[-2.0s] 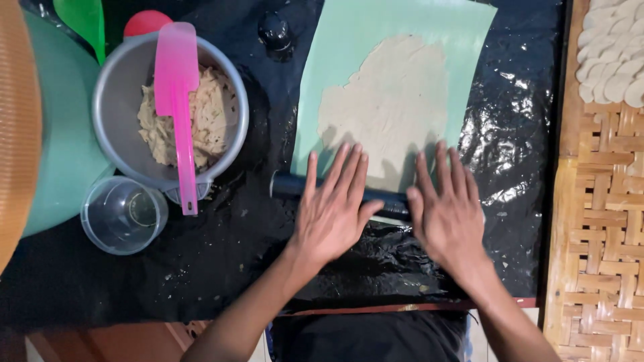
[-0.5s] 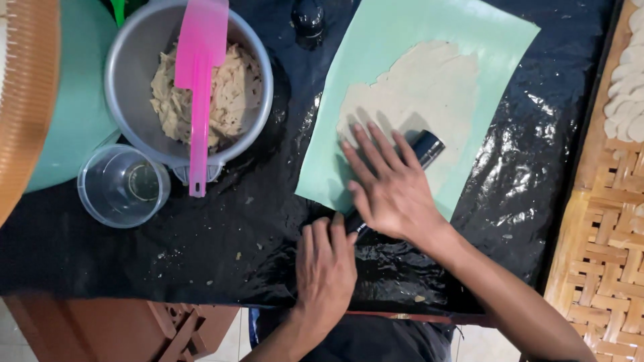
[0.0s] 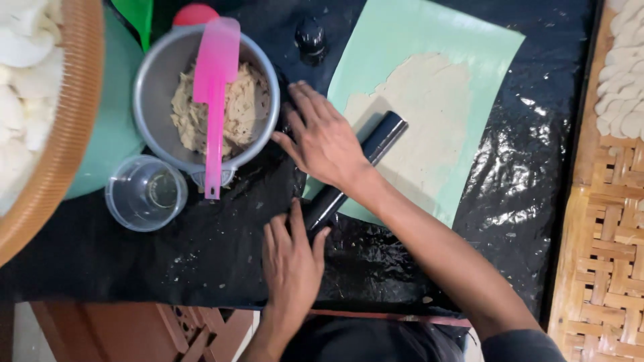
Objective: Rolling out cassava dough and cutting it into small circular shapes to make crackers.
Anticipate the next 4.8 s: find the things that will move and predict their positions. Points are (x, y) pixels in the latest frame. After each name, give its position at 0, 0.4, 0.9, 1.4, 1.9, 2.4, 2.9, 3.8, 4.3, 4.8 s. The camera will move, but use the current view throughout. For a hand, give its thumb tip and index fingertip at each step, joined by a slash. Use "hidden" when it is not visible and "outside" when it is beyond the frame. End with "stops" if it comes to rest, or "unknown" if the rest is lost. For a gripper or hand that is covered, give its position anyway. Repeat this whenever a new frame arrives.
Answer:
black rolling pin: (344, 183) (304, 159) (298, 154) (295, 159) (289, 159) stops
light green mat with rolled dough: (411, 116) (411, 116) (410, 143) (435, 171) (427, 146) stops
pink spatula: (216, 96) (216, 96) (216, 96) (216, 96) (201, 96) (211, 162) (224, 153) (233, 159) (250, 168) (325, 215)
grey bowl of dough: (206, 103) (206, 103) (206, 103) (206, 103) (206, 103) (224, 128) (203, 132) stops
small lump of dough: hidden hidden hidden hidden hidden hidden hidden (262, 134) (280, 138) (356, 198)
left hand: (328, 229)/(293, 198) (301, 218)/(275, 199) (297, 209)/(266, 189) (292, 203)/(263, 180) (204, 134)/(199, 132) (201, 170)/(200, 170) (229, 147)/(233, 171) (231, 144)/(233, 160) (246, 161)/(251, 188) (323, 228)/(319, 229)
right hand: (275, 138)/(289, 105) (430, 167)/(442, 153) (477, 248)/(487, 233) (505, 253)/(518, 248) (362, 204)/(372, 181) (278, 149)/(292, 137) (267, 162)/(283, 118) (271, 166)/(285, 123) (288, 200)/(299, 156) (389, 267)/(382, 257)

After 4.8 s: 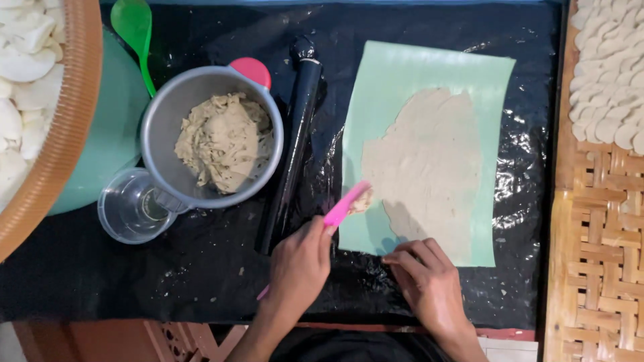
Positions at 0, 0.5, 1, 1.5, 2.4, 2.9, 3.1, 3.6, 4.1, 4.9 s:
black rolling pin: (290, 156) (290, 156) (290, 156) (290, 156) (290, 156) (290, 156) (301, 163) (387, 198) (387, 214) (382, 180)
pink spatula: (332, 217) (349, 233) (349, 224) (341, 232) (278, 158) (232, 140) stops
small lump of dough: (362, 200) (374, 208) (373, 209) (373, 209) (377, 216) (377, 216) (377, 216) (377, 216) hidden hidden
left hand: (330, 230)/(325, 232) (341, 251)/(355, 217) (342, 243)/(363, 207) (333, 249)/(364, 218) (272, 188)/(264, 149) (295, 197)/(284, 175) (312, 200)/(287, 170) (346, 232)/(337, 197) (367, 234)/(357, 197) (365, 195)/(348, 166)
right hand: (394, 268)/(388, 258) (389, 251)/(408, 225) (391, 252)/(405, 230) (398, 254)/(405, 247) (397, 256)/(404, 249) (401, 255)/(404, 245) (402, 256)/(404, 245) (426, 254)/(430, 240) (407, 211)/(418, 173) (422, 98)/(435, 75)

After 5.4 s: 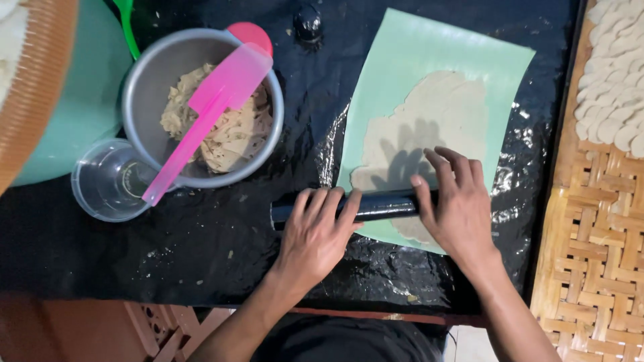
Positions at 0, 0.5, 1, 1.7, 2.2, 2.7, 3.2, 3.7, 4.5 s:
black rolling pin: (378, 206) (387, 229) (404, 220) (375, 195) (390, 226) (391, 219) (403, 234) (400, 220) (399, 228)
left hand: (360, 225)/(356, 191) (349, 264)/(368, 233) (372, 257)/(361, 225) (354, 233)/(319, 201) (357, 258)/(349, 223) (347, 244)/(343, 210) (361, 254)/(364, 222) (379, 226)/(361, 180) (354, 249)/(351, 224)
right hand: (418, 177)/(431, 153) (410, 239)/(431, 199) (410, 219)/(424, 184) (337, 170)/(339, 120) (400, 203)/(407, 173) (396, 267)/(393, 248) (404, 269)/(406, 255) (401, 208)/(412, 168) (418, 201)/(433, 174)

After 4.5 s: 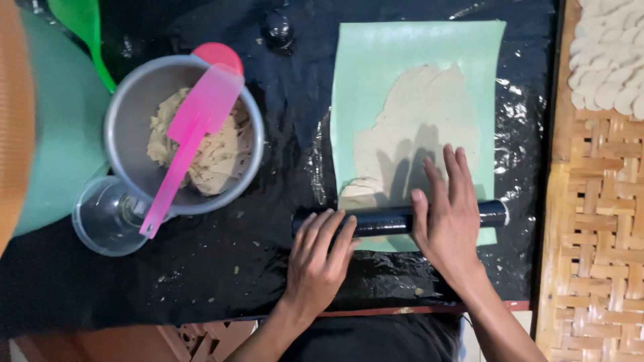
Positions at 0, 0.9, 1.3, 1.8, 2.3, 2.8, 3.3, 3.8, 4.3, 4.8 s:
black rolling pin: (399, 220) (403, 162) (414, 158) (395, 209) (409, 192) (408, 160) (412, 155) (414, 164) (409, 195) (412, 163)
light green mat with rolled dough: (416, 136) (416, 136) (428, 150) (429, 168) (425, 151) (425, 151) (422, 170) (423, 193) (419, 197) (419, 197)
left hand: (356, 244)/(351, 219) (381, 111)/(344, 62) (379, 184)/(363, 158) (368, 233)/(365, 206) (380, 194)/(353, 150) (387, 112)/(353, 60) (376, 134)/(365, 107) (374, 191)/(364, 151) (371, 211)/(355, 170) (389, 132)/(358, 81)
right hand: (417, 189)/(431, 159) (405, 90)/(430, 46) (406, 65)/(430, 32) (418, 94)/(430, 55) (398, 195)/(414, 152) (399, 109)/(419, 63) (405, 74)/(415, 48) (440, 122)/(442, 89) (419, 198)/(429, 161) (416, 113)/(431, 70)

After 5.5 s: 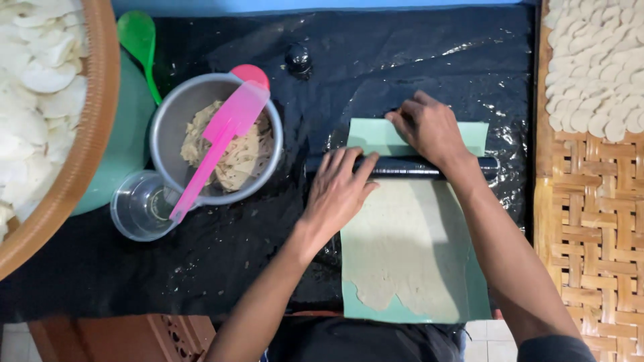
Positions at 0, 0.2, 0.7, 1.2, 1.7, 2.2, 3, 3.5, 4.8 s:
black rolling pin: (402, 167) (398, 159) (395, 191) (396, 145) (394, 147) (322, 121) (302, 123) stops
light green mat with rolled dough: (415, 216) (415, 216) (415, 216) (415, 216) (415, 216) (417, 203) (445, 204) (422, 197) (422, 197)
small black round cutter: (298, 58) (298, 58) (298, 58) (298, 58) (298, 58) (298, 58) (313, 68) (437, 129) (400, 137)
left hand: (376, 181)/(372, 155) (372, 173)/(368, 136) (374, 210)/(365, 174) (380, 104)/(351, 64) (384, 169)/(376, 137) (327, 145)/(305, 130) (374, 136)/(376, 126) (371, 102)/(373, 100) (363, 94)/(365, 94)
right hand: (390, 115)/(404, 117) (404, 110)/(409, 105) (407, 204)/(418, 168) (406, 99)/(417, 71) (516, 69)/(488, 70) (484, 116)/(494, 105) (314, 83)/(307, 39) (415, 130)/(440, 118) (389, 150)/(410, 133)

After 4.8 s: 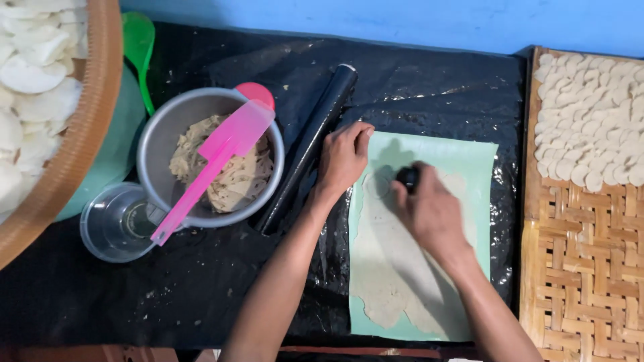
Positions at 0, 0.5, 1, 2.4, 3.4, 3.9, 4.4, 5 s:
small black round cutter: (408, 178) (404, 182) (406, 180) (483, 200) (514, 181) (389, 205) (372, 200) (404, 207)
right hand: (391, 187)/(411, 172) (387, 187)/(411, 181) (397, 185)/(418, 178) (463, 201)/(488, 190) (499, 173)/(504, 184) (377, 214)/(398, 187) (359, 206)/(381, 195) (393, 215)/(414, 195)

